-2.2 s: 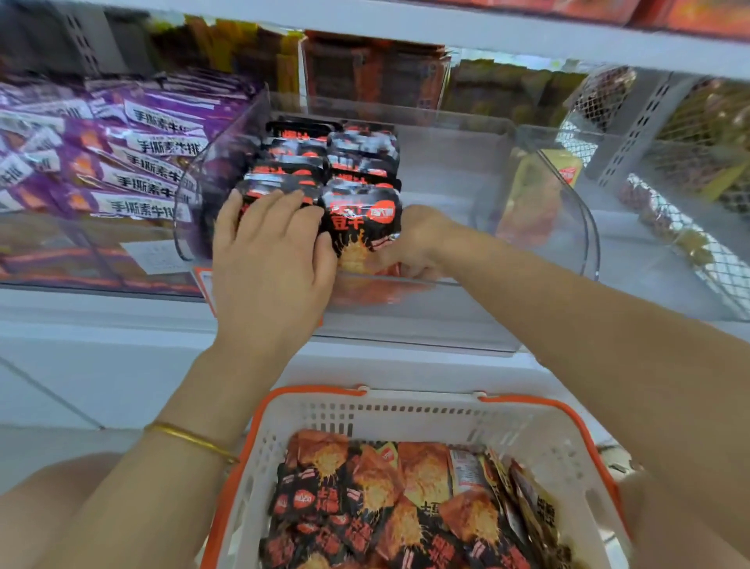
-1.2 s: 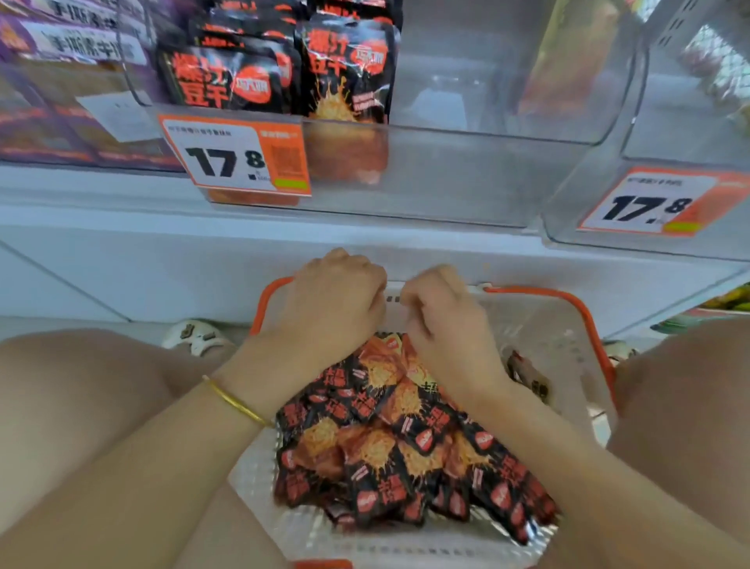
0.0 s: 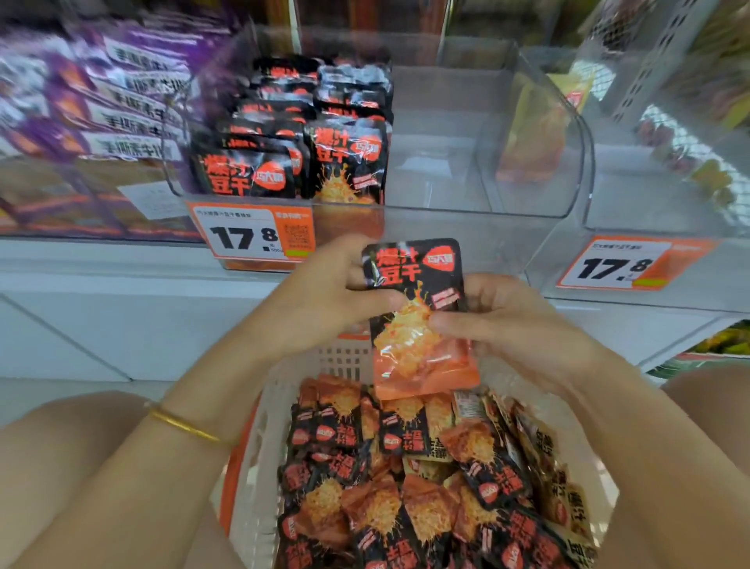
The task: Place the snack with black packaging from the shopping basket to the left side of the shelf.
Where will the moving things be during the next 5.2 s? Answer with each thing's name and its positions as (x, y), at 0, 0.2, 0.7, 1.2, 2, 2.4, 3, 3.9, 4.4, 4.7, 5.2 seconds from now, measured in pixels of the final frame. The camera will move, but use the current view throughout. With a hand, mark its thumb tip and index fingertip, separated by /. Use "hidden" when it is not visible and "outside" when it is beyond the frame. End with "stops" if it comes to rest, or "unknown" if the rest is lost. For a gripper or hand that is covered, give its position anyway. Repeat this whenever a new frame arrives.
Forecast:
black snack packet: (420, 318) (408, 133) (352, 174) (351, 202) (351, 202) (351, 202) (351, 202) hidden hidden hidden hidden
black snack packet: (484, 461) (484, 461) (484, 461) (484, 461) (459, 446) (433, 374) (406, 92) (347, 193) (345, 187) stops
black snack packet: (404, 427) (404, 427) (404, 427) (404, 427) (404, 427) (404, 427) (404, 427) (404, 427) (404, 427) (401, 417) (429, 372)
left hand: (406, 298)/(413, 258) (330, 135)/(324, 113) (297, 141)/(304, 151) (342, 215)/(354, 211) (428, 402)/(422, 383) (419, 361)/(424, 348) (293, 136)/(291, 113) (306, 167)/(312, 156) (406, 348)/(399, 355) (395, 356)/(385, 362) (413, 398)/(415, 362)
right hand: (421, 323)/(419, 313) (409, 166)/(409, 145) (346, 197)/(370, 185) (412, 161)/(442, 132) (451, 406)/(461, 413) (431, 365)/(427, 375) (408, 101)/(413, 79) (369, 180)/(402, 143) (424, 433)/(428, 411) (405, 454)/(400, 404) (422, 358)/(410, 367)

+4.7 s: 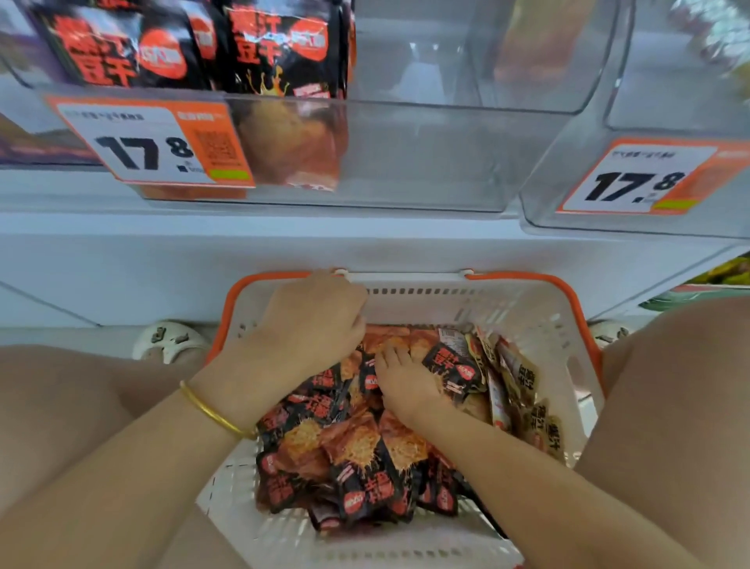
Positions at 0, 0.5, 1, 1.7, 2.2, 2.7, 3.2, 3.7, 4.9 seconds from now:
black snack packet: (381, 358) (403, 316) (324, 143) (290, 107) (279, 103) (279, 103) (279, 103) (279, 103) hidden
black snack packet: (448, 368) (448, 368) (448, 368) (448, 368) (448, 368) (437, 392) (381, 361) outside (299, 114)
left hand: (366, 299)/(355, 306) (386, 345)/(389, 306) (277, 101)/(275, 48) (192, 58)/(183, 7) (357, 286)/(357, 287) (370, 300)/(371, 300) (362, 291)/(362, 283) (167, 9)/outside (254, 34)/(281, 5)
right hand: (385, 393)/(381, 345) (396, 301)/(382, 312) (364, 142)/(362, 135) (305, 104)/(349, 81) (408, 341)/(412, 339) (443, 372)/(422, 356) (396, 319)/(394, 302) outside (313, 70)/(342, 57)

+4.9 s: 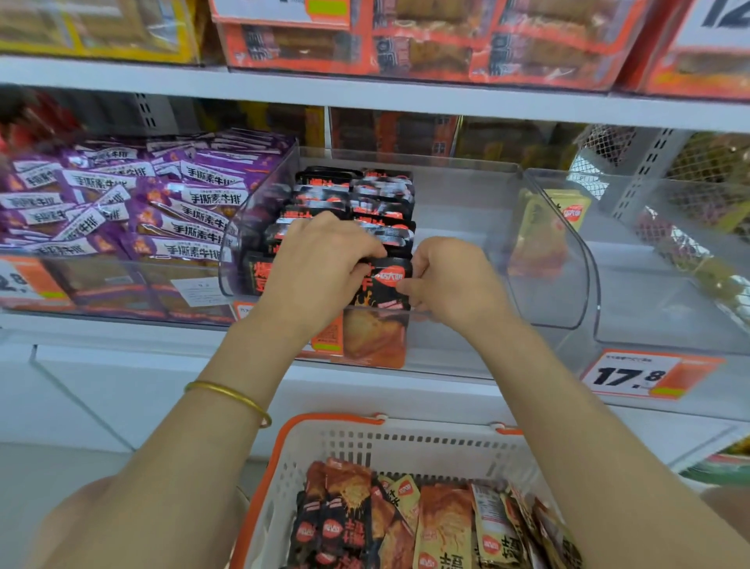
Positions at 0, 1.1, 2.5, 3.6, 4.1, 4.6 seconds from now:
black snack packet: (379, 307) (365, 295) hidden hidden hidden hidden
black snack packet: (346, 504) (352, 504) (377, 301) (374, 307) (374, 307) hidden
black snack packet: hidden hidden (329, 509) (329, 509) (418, 494) (405, 311)
left hand: (361, 267)/(380, 253) (365, 436)/(360, 435) (343, 259)/(348, 234) (346, 433)/(348, 424) outside/(404, 481) (391, 289)/(403, 267)
right hand: (393, 284)/(415, 282) (358, 548)/(345, 500) (406, 271)/(408, 252) outside/(355, 492) (411, 494)/(397, 485) (435, 297)/(436, 297)

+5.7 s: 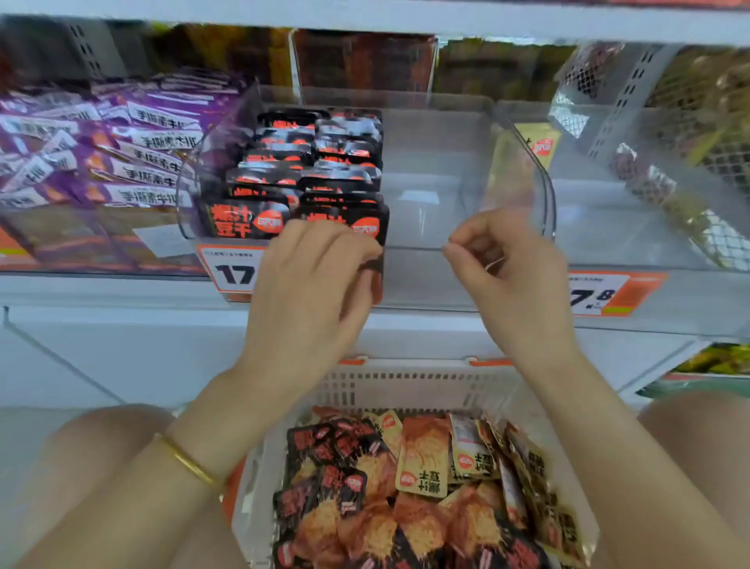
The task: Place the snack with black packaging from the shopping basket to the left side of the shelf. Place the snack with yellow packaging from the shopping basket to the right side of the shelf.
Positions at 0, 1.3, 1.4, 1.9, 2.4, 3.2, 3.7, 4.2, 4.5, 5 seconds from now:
yellow snack packet: (424, 454) (497, 372) (533, 351) (570, 173) (540, 164) (541, 163) (557, 161) (553, 181) stops
left hand: (357, 267)/(367, 253) (485, 378)/(490, 363) (531, 351)/(540, 318) (582, 174)/(546, 139) (567, 184)/(544, 138) (574, 180)/(552, 134) (599, 170)/(575, 125) (482, 389)/(488, 394) (471, 398)/(475, 397) (513, 446)/(478, 393)
right hand: (447, 248)/(450, 244) (517, 345)/(498, 384) (536, 356)/(526, 338) (553, 207)/(555, 185) (511, 197)/(532, 187) (519, 173)/(532, 188) (539, 167)/(569, 171) (505, 406)/(501, 395) (514, 437)/(507, 431) (505, 403)/(496, 401)

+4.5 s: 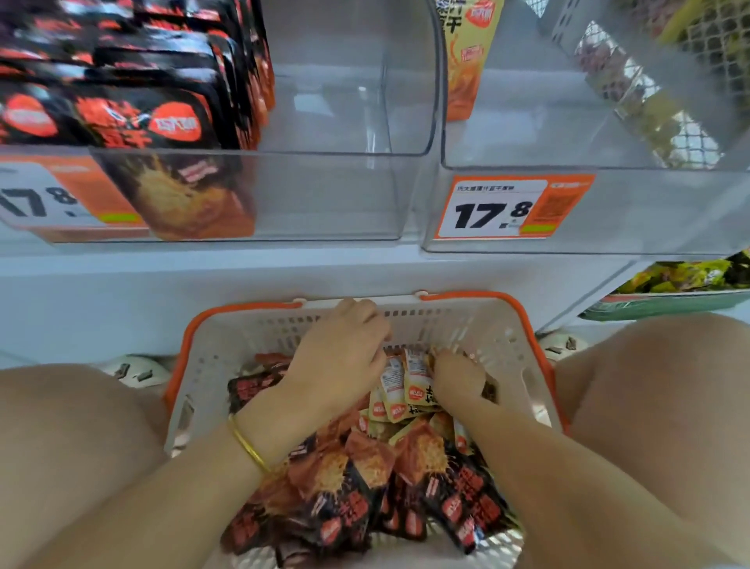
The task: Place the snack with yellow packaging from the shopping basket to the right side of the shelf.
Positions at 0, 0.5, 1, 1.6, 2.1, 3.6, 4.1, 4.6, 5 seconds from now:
yellow snack packet: hidden (408, 344) (416, 324) (491, 54) (463, 39) (464, 37) (467, 49) stops
yellow snack packet: hidden hidden hidden hidden hidden hidden (453, 386) (424, 378) (417, 366)
left hand: (381, 337)/(388, 335) (423, 385)/(392, 331) (411, 310)/(424, 287) (490, 37)/outside (472, 67)/outside (477, 62)/outside (416, 292)/(430, 282) (379, 346)/(379, 354) (399, 343)/(395, 335)
right hand: (446, 368)/(442, 362) (417, 340)/(411, 337) (430, 327)/(410, 298) (470, 89)/(487, 64) (442, 65)/(480, 52) (429, 46)/(460, 72) (480, 216)/(510, 237) (450, 368)/(450, 370) (438, 326)/(424, 340)

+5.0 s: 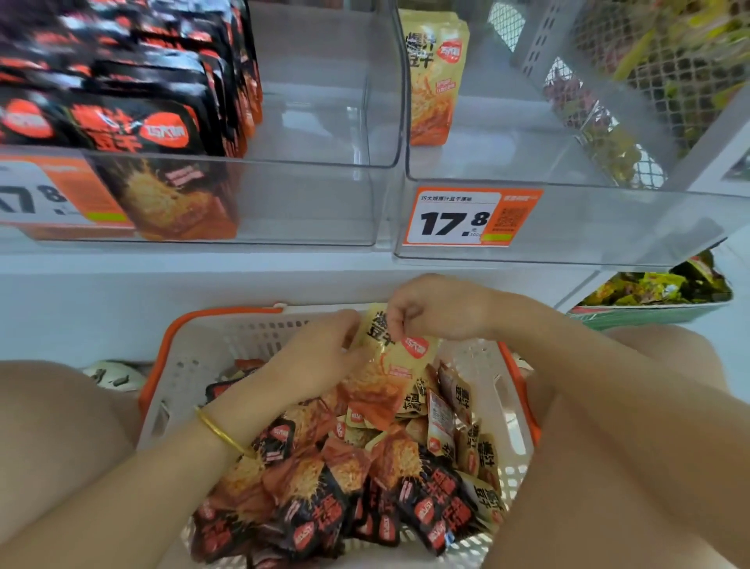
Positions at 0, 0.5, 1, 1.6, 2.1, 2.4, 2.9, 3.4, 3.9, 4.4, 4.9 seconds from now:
yellow snack packet: (388, 365) (460, 232) (436, 83) (435, 65) (433, 73) (433, 73) (433, 73) (433, 73) (433, 73) hidden hidden
yellow snack packet: hidden (404, 384) (404, 384) (404, 384) (404, 384) (398, 384) (362, 360) (398, 302) (464, 89) outside (451, 101)
left hand: (373, 345)/(369, 338) (418, 199)/(423, 201) (441, 102)/(419, 22) (446, 88)/(422, 4) (379, 317)/(392, 313) (364, 316)/(376, 307) (350, 334)/(350, 294) (390, 256)/(383, 247) (435, 88)/(412, 61) (475, 15)/outside (450, 79)/(427, 46)
right hand: (409, 328)/(395, 340) (474, 253)/(450, 224) (431, 109)/(446, 103) (428, 109)/(456, 107) (412, 341)/(416, 347) (420, 394)/(417, 386) (382, 327)/(370, 334) (407, 308)/(390, 283) (456, 108)/(458, 90) (517, 13)/(501, 29) (429, 133)/(439, 113)

